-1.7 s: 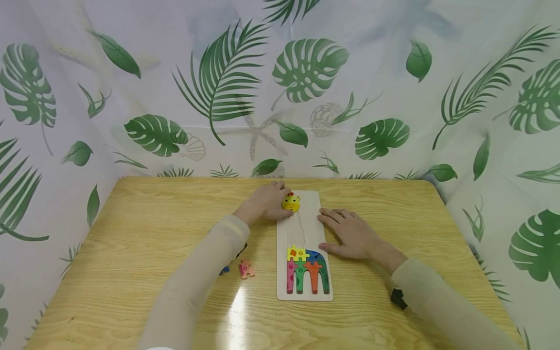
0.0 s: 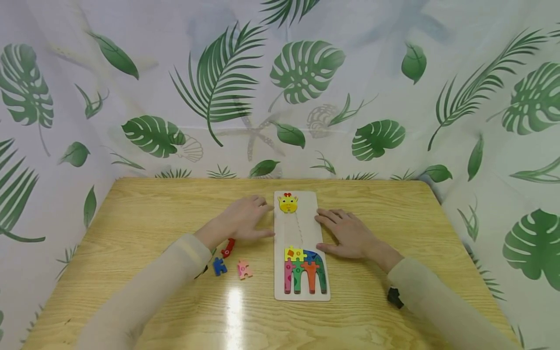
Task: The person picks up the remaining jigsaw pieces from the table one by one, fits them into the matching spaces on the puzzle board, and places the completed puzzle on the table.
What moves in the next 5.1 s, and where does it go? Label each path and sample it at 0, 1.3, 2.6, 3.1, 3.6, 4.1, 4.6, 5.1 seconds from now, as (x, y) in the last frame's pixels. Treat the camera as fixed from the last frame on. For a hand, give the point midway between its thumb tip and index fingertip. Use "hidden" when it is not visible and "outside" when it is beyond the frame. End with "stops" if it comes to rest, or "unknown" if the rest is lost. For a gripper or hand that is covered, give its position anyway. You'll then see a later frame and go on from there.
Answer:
left hand: (283, 216) (264, 232) (239, 246) (236, 251) (233, 255) stops

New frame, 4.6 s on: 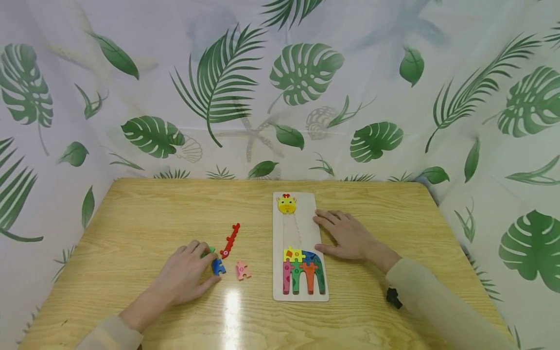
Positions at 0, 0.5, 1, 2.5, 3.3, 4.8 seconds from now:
small blue puzzle piece: (219, 267) (218, 267) (220, 268) (237, 259) (247, 255) (272, 239)
left hand: (233, 259) (233, 259) (234, 260) (250, 252) (259, 248) (282, 233)

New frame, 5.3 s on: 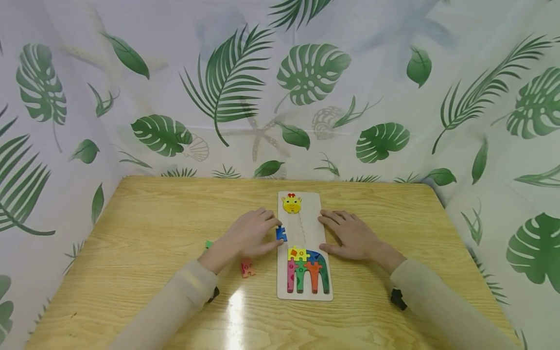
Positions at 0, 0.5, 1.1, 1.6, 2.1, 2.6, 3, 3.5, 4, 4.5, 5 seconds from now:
small blue puzzle piece: (281, 234) (287, 230) (293, 225) (295, 222) (295, 219) stops
left hand: (291, 228) (296, 226) (302, 219) (304, 217) stops

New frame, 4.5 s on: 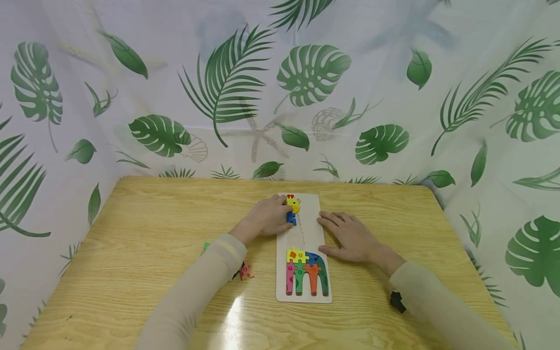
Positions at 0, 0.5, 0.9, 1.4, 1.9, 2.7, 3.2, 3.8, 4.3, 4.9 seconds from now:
left hand: (300, 215) (300, 215) (300, 215) (300, 215) (302, 216) (299, 224) (293, 230) (286, 239) (276, 247) (265, 257)

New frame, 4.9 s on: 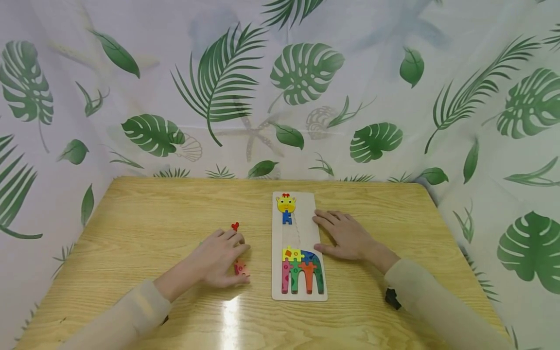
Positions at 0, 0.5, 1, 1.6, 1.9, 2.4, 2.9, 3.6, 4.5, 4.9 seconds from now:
small pink puzzle piece: (241, 269) (241, 269) (241, 270) (242, 268) (243, 268) (245, 267) (248, 264) (257, 258) (267, 251) (272, 247)
left hand: (261, 256) (257, 261) (253, 262) (254, 259) (255, 259) (257, 257) (260, 256) (268, 250) (277, 242) (282, 239)

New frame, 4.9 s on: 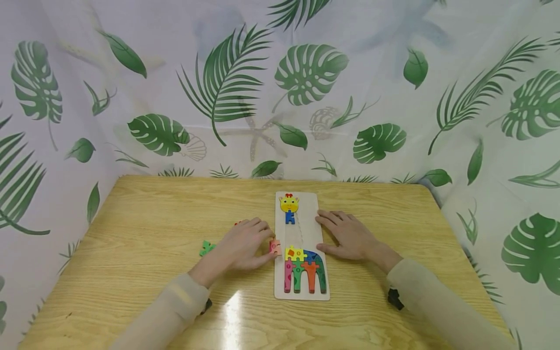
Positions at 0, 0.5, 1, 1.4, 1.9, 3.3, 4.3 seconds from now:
small pink puzzle piece: (275, 246) (279, 239) (283, 235) (286, 232) (288, 229) stops
left hand: (285, 239) (290, 233) (292, 229) (295, 226) (297, 223) stops

